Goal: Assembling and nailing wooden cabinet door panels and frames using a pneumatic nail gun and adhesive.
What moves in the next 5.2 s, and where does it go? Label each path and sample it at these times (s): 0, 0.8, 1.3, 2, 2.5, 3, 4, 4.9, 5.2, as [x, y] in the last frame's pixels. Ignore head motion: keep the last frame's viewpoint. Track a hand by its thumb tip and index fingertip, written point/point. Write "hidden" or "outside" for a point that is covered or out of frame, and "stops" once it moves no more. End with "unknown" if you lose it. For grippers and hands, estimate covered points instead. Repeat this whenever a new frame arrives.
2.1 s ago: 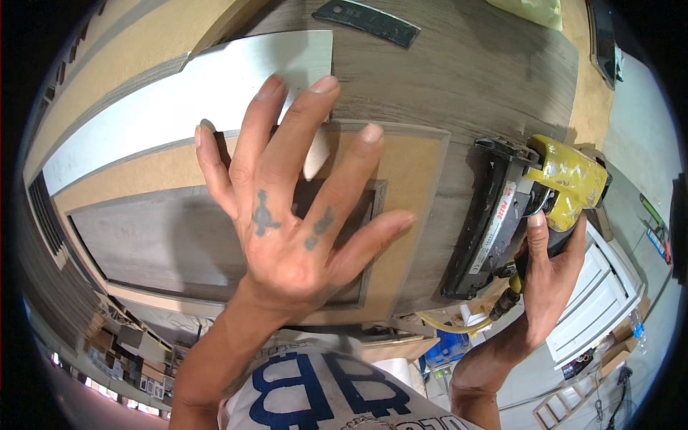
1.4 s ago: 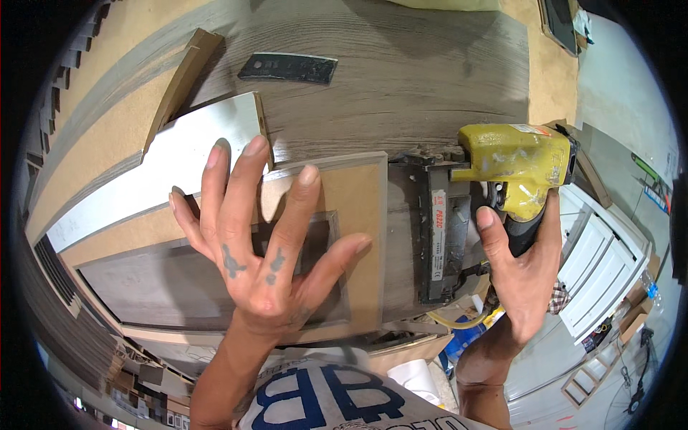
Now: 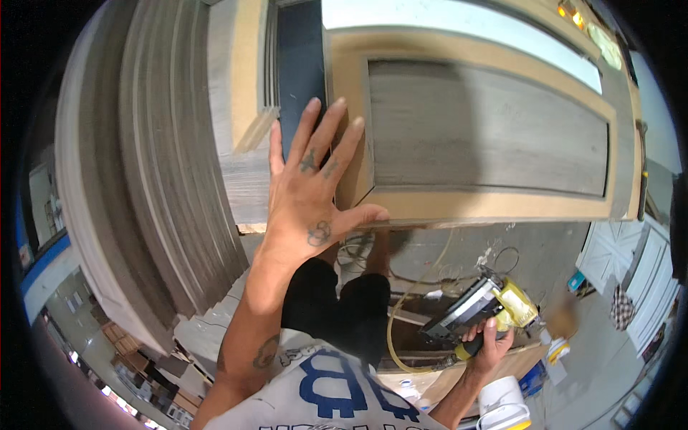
yellow pneumatic nail gun: [489, 306] [462, 312] [457, 313] [456, 312] [455, 309] [445, 298] [330, 259] [545, 355] [653, 279]
left hand: [379, 225]/[359, 124] [399, 218]/[390, 127] [393, 205]/[388, 126] [388, 183]/[369, 110] unknown
right hand: [492, 320]/[495, 317] [456, 323]/[465, 315] [450, 322]/[458, 319] [447, 322]/[452, 318] [445, 322]/[454, 316] [423, 326]/[423, 309] [316, 277]/[312, 277] [523, 355]/[510, 356] [649, 280]/[637, 280]

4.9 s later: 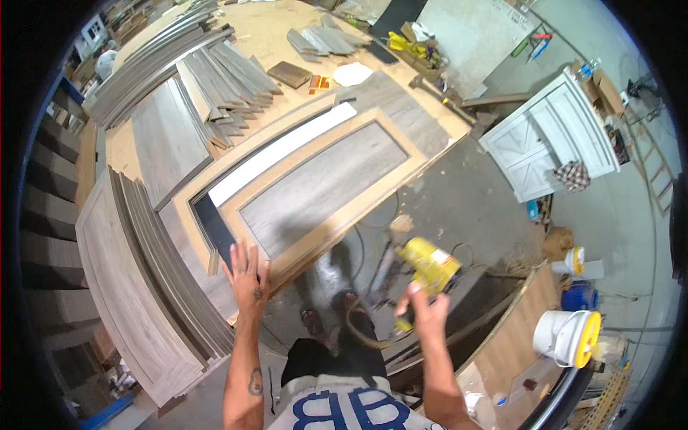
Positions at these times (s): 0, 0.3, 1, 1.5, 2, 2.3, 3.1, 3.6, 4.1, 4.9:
yellow pneumatic nail gun: [417, 269] [467, 149] [414, 113] stops
pale yellow glue bag: [351, 74] [351, 74] [351, 74] [344, 84] [358, 43] [364, 68] [279, 210] [254, 243] [255, 251] [251, 249]
left hand: [268, 266]/[245, 246] [256, 283]/[223, 290] [253, 298]/[234, 323] [259, 294]/[245, 317] [303, 325]/[287, 343] [293, 315]/[274, 331] [237, 328]/[242, 321] [231, 325]/[238, 312] stops
right hand: [411, 283]/[408, 292] [475, 151]/[473, 164] [387, 106]/[387, 101] [355, 96]/[344, 74] [364, 45]/[350, 38] [392, 50]/[345, 61] [256, 182]/[252, 204] [239, 240]/[239, 234] [237, 247]/[239, 242] [234, 242]/[237, 238]

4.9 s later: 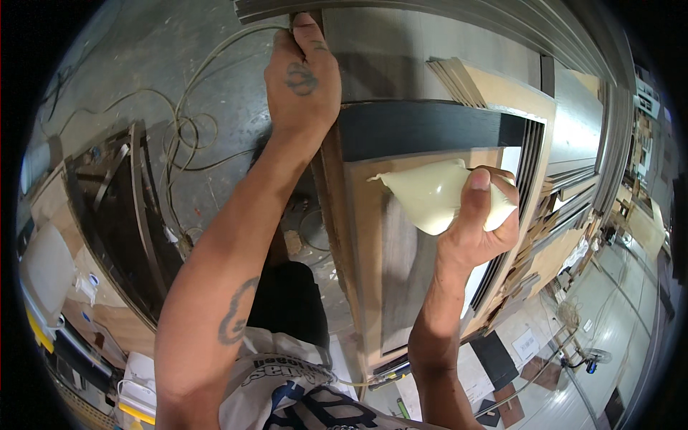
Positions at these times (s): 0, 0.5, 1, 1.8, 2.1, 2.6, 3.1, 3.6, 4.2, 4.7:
pale yellow glue bag: [443, 196] [468, 197] [493, 199] [521, 205] [512, 228] [495, 270] [478, 311] [462, 342] [449, 363] [435, 372]
left hand: [305, 15]/[313, 48] [302, 15]/[314, 45] [285, 12]/[294, 51] [277, 12]/[279, 31] [271, 11]/[277, 27] [263, 2]/[267, 20] outside/[257, 7] outside outside outside
right hand: [475, 171]/[470, 174] [500, 177]/[495, 181] [526, 184]/[515, 192] [545, 198]/[535, 208] [532, 222]/[525, 233] [510, 262]/[505, 272] [491, 303]/[484, 309] [470, 336]/[465, 342] [456, 361]/[450, 366] [439, 368]/[435, 373]

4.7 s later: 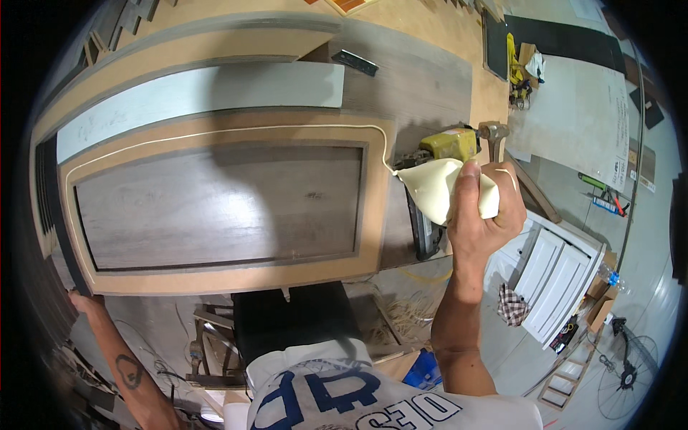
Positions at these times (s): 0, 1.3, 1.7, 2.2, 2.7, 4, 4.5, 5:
pale yellow glue bag: [441, 189] [338, 307] [244, 311] [156, 308] [106, 296] [80, 252] [326, 173] [460, 21]
left hand: [71, 283]/[75, 277] [76, 268]/[78, 263] [74, 283]/[86, 267] [79, 274]/[92, 261] [73, 281]/[86, 263] [94, 278]/[95, 268] [83, 274]/[93, 262] [125, 332]/[131, 323]
right hand: [462, 162]/[470, 177] [374, 276]/[381, 290] [281, 275]/[289, 290] [157, 272]/[167, 282] [95, 267]/[99, 270] [61, 225]/[70, 226] [433, 141]/[338, 85] [457, 19]/[456, 16]

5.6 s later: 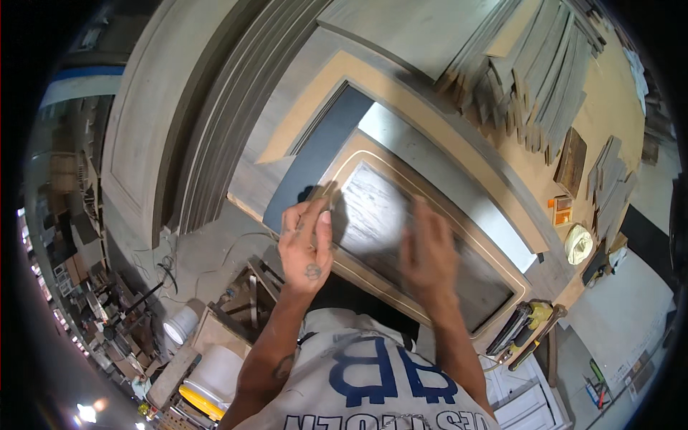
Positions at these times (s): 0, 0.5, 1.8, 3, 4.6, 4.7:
small wooden sticks: [324, 195] [393, 182] [392, 181] hidden hidden hidden
left hand: [322, 220]/[322, 205] [270, 247]/[275, 236] [259, 248]/[265, 235] [278, 284]/[286, 271] [245, 237]/[255, 227] [245, 237]/[255, 227]
right hand: [417, 236]/[430, 202] [380, 207]/[382, 166] [383, 213]/[380, 166] [477, 304]/[503, 288] [471, 151]/[484, 131] [460, 134]/[474, 114]

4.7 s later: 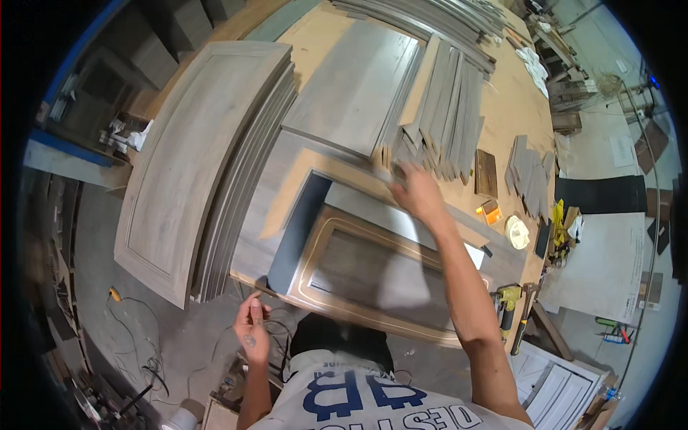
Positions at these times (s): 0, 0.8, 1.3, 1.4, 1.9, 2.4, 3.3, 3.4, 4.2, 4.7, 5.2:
grey wood-grain panel: [354, 88] [361, 79] [364, 76] [364, 76] [360, 78] [362, 72] [424, 330] [415, 315] [396, 283] [417, 290] [416, 290]
left hand: [255, 301]/[259, 294] [333, 115]/[312, 108] [320, 104]/[304, 110] [320, 104]/[303, 110] [327, 115]/[300, 111] [322, 103]/[311, 108] [274, 337]/[328, 325] [299, 339]/[325, 324] [304, 306]/[308, 295] [289, 303]/[297, 290] [285, 303]/[293, 290]
right hand: [394, 189]/[401, 171] [384, 146]/[384, 139] [385, 120]/[388, 132] [388, 121]/[389, 135] [385, 125]/[386, 137] [400, 137]/[396, 148] [490, 351]/[484, 335] [480, 350]/[473, 337] [460, 340]/[448, 325] [453, 343]/[445, 332] [461, 350]/[448, 343]

